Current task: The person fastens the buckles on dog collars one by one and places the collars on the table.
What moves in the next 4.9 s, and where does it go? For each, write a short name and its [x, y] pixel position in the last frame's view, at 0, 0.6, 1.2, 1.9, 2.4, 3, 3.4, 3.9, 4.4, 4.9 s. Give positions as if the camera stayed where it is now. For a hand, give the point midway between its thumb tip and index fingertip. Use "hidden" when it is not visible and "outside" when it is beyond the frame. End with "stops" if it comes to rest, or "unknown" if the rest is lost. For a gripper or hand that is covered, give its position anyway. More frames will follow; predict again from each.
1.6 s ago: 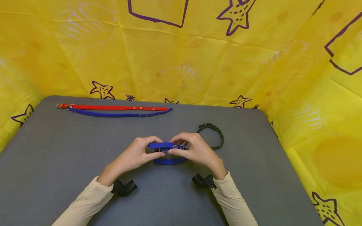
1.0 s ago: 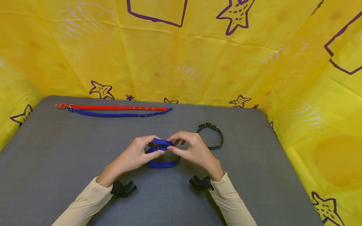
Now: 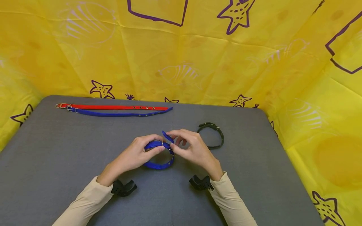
blue dog collar: [159, 154] [159, 155] [159, 156] [159, 153] [158, 149] [166, 146] [164, 146] [165, 147] [165, 147] [173, 143]
left hand: [162, 147] [162, 147] [162, 148] [161, 147] [158, 142] [155, 142] stops
right hand: [167, 142] [168, 143] [168, 145] [167, 147] [167, 146] [173, 140] [175, 142] [176, 142] [176, 141] [183, 137]

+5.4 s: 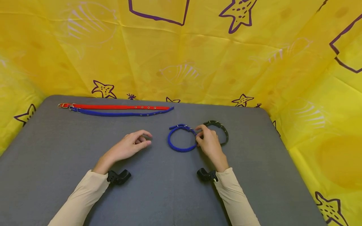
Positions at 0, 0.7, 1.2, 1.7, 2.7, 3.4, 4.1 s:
blue dog collar: [122, 114] [122, 114] [122, 114] [122, 114] [122, 119] [129, 125] [135, 130]
left hand: [148, 141] [132, 132] [123, 122] [117, 116] [115, 120] [120, 126] [124, 132]
right hand: [194, 133] [193, 126] [175, 117] [163, 114] [166, 116] [170, 118] [176, 121]

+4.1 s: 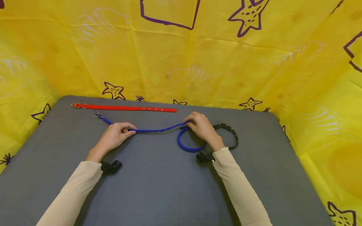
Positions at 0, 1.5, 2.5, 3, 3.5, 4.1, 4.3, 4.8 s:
blue dog collar: [143, 131] [168, 142] [170, 143] [172, 150] [174, 152] [175, 153] [175, 154] [175, 158]
left hand: [132, 132] [123, 124] [120, 126] [123, 126] [128, 126] [134, 122] [139, 123] [149, 131]
right hand: [183, 123] [213, 135] [216, 124] [206, 124] [203, 127] [199, 129] [197, 130] [193, 134]

